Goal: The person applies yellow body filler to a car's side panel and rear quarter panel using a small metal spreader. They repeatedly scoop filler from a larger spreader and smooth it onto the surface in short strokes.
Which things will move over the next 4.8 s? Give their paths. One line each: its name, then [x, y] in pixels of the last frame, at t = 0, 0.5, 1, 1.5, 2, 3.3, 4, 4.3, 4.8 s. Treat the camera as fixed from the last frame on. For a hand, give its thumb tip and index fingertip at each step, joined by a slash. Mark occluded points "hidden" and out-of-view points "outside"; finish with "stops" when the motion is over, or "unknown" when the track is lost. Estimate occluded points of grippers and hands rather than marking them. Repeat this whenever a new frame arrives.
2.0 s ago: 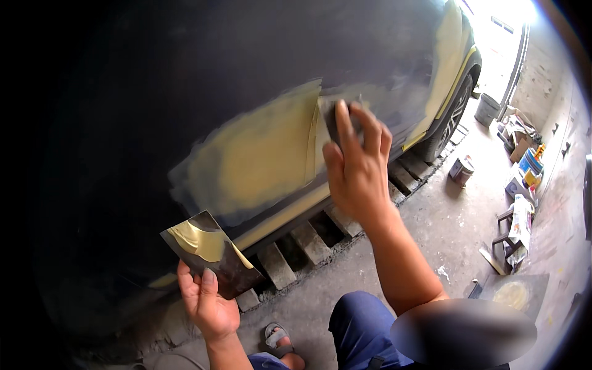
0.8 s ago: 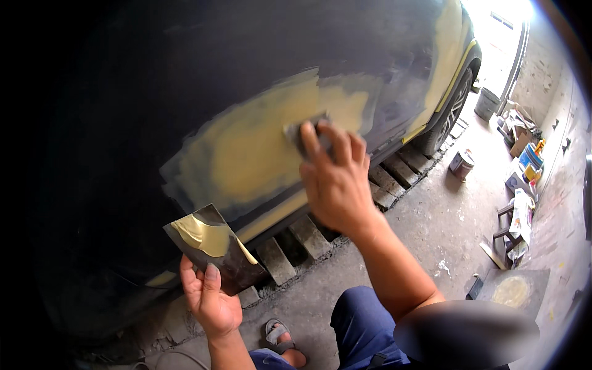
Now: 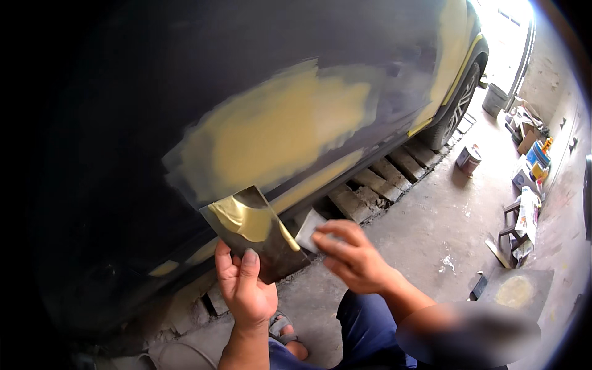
larger metal spreader with yellow filler: [255, 233] [264, 225] [256, 222] [258, 226] [260, 223] [270, 229] [244, 231] stops
small metal spreader: [315, 233] [335, 218] [338, 192] [338, 82] [331, 88] [313, 247] [318, 107] [318, 161] [343, 98]
left hand: [251, 252]/[236, 223] [266, 249]/[250, 220] [265, 260]/[247, 227] [260, 258]/[242, 224] [261, 255]/[246, 222] [269, 257]/[254, 219] [243, 263]/[222, 223] stops
right hand: [328, 260]/[316, 234] [344, 252]/[334, 234] [345, 222]/[338, 194] [335, 114]/[338, 77] [327, 122]/[328, 83] [336, 284]/[318, 254] [316, 140]/[315, 98] [314, 188]/[312, 154] [337, 135]/[341, 94]

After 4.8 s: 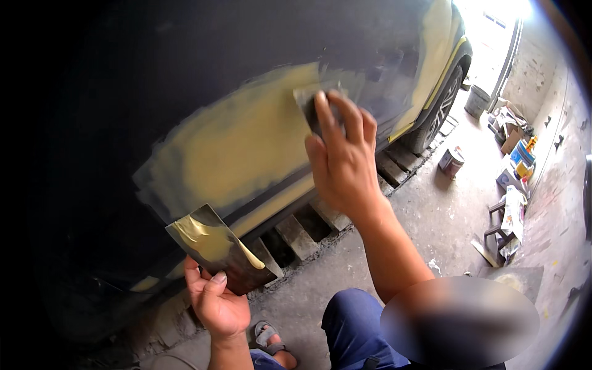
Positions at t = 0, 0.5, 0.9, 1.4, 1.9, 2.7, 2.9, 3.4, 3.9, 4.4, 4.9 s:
larger metal spreader with yellow filler: [221, 250] [213, 252] [218, 253] [215, 255] [226, 254] [269, 251] [271, 247] [328, 259] [333, 250] [309, 247] [313, 227]
small metal spreader: [319, 109] [290, 179] [330, 125] [294, 187] [343, 96] [315, 257] [358, 242] [363, 242] [362, 249] [355, 230] [345, 207]
left hand: [220, 280]/[199, 239] [214, 281]/[195, 244] [217, 282]/[199, 243] [215, 283]/[197, 246] [224, 281]/[207, 242] [266, 275]/[253, 241] [270, 274]/[257, 237] [316, 280]/[310, 237] [334, 272]/[336, 239] [300, 252]/[306, 226] [308, 239]/[304, 211]
right hand: [314, 147]/[318, 105] [287, 207]/[284, 172] [321, 160]/[326, 120] [292, 211]/[289, 178] [333, 127]/[340, 91] [326, 286]/[312, 263] [363, 256]/[351, 231] [373, 240]/[362, 227] [369, 247]/[368, 234] [375, 252]/[358, 240] [349, 243]/[348, 220]

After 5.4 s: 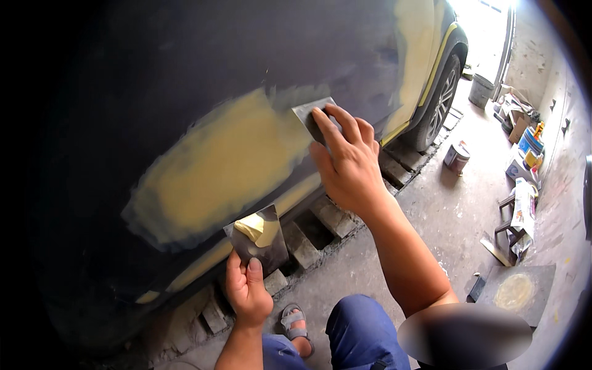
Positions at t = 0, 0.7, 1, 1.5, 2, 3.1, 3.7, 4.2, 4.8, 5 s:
larger metal spreader with yellow filler: [256, 240] [264, 251] [266, 251] [257, 252] [255, 252] [240, 257] stops
small metal spreader: [319, 122] [292, 98] [303, 99] [297, 149] [304, 182] [276, 121] [290, 195] [284, 96] [285, 207] [317, 126]
left hand: [256, 262]/[245, 238] [258, 267]/[251, 244] [259, 267]/[252, 243] [251, 274]/[242, 245] [249, 276]/[239, 244] [237, 281]/[225, 252] [236, 282]/[225, 252] stops
right hand: [319, 151]/[321, 115] [291, 132]/[293, 93] [299, 135]/[298, 96] [300, 179]/[293, 146] [307, 207]/[298, 179] [275, 159]/[273, 115] [289, 221]/[283, 190] [280, 140]/[284, 95] [289, 228]/[283, 197] [313, 160]/[315, 121]

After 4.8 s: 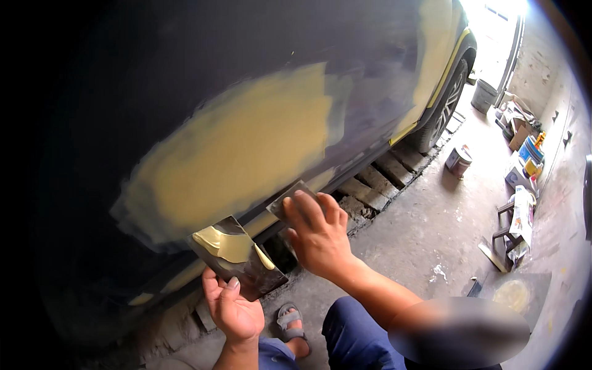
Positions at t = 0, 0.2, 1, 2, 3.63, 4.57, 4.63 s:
larger metal spreader with yellow filler: [238, 258] [240, 259] [241, 260] [265, 258] [289, 245] [263, 252] [264, 253]
small metal spreader: [294, 205] [337, 121] [335, 162] [325, 266] [322, 245] [344, 87] [345, 88]
left hand: [234, 285]/[221, 252] [236, 286]/[223, 254] [237, 287]/[224, 255] [259, 284]/[243, 249] [283, 272]/[274, 245] [259, 274]/[246, 249] [259, 274]/[247, 249]
right hand: [296, 228]/[292, 195] [329, 157]/[336, 115] [329, 188]/[331, 151] [338, 284]/[328, 261] [329, 272]/[321, 252] [342, 114]/[346, 79] [338, 120]/[344, 85]

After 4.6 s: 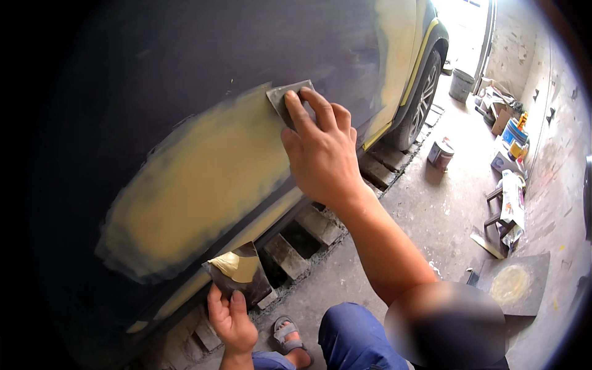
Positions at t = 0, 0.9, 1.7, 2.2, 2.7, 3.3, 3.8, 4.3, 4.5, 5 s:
larger metal spreader with yellow filler: [239, 275] [240, 277] [236, 276] [235, 274] [236, 275] [240, 275] [246, 275] [252, 277] [246, 276] [240, 278]
small metal spreader: [293, 104] [311, 164] [297, 121] [297, 119] [303, 129] [307, 102] [307, 174] [303, 261] [322, 120] [293, 164]
left hand: [237, 295]/[223, 272] [236, 296]/[223, 272] [235, 295]/[222, 270] [235, 293]/[222, 270] [235, 293]/[224, 270] [238, 293]/[226, 271] [242, 292]/[230, 267] [249, 296]/[232, 268] [243, 296]/[227, 269] [236, 296]/[224, 273]
right hand: [291, 137]/[292, 100] [312, 192]/[307, 159] [292, 151]/[296, 114] [293, 149]/[296, 114] [302, 154]/[303, 119] [309, 138]/[309, 101] [308, 199]/[302, 169] [315, 281]/[303, 258] [318, 161]/[318, 118] [295, 192]/[288, 158]

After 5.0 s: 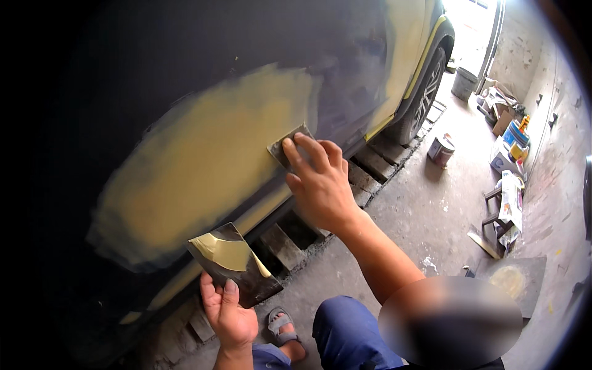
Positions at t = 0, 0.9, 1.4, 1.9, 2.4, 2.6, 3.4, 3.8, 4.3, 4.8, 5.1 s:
larger metal spreader with yellow filler: [234, 265] [234, 265] [244, 262] [233, 264] [231, 268] [232, 269] [226, 271] [220, 274] [229, 273] [233, 274] [228, 274]
small metal spreader: [292, 149] [305, 163] [294, 267] [285, 69] [285, 185] [307, 138] [290, 179] [264, 151] [272, 284] [319, 76] [290, 161]
left hand: [230, 283]/[218, 258] [230, 283]/[218, 259] [240, 281]/[224, 252] [230, 283]/[215, 258] [227, 285]/[216, 262] [229, 288]/[217, 264] [223, 288]/[211, 264] [218, 292]/[205, 270] [225, 292]/[210, 263] [229, 291]/[216, 266] [225, 291]/[212, 268]
right hand: [293, 178]/[288, 142] [304, 187]/[300, 155] [311, 295]/[292, 273] [283, 112]/[287, 66] [285, 213]/[279, 179] [302, 173]/[303, 131] [291, 201]/[288, 163] [268, 181]/[266, 138] [292, 308]/[271, 277] [310, 109]/[318, 70] [288, 189]/[285, 152]

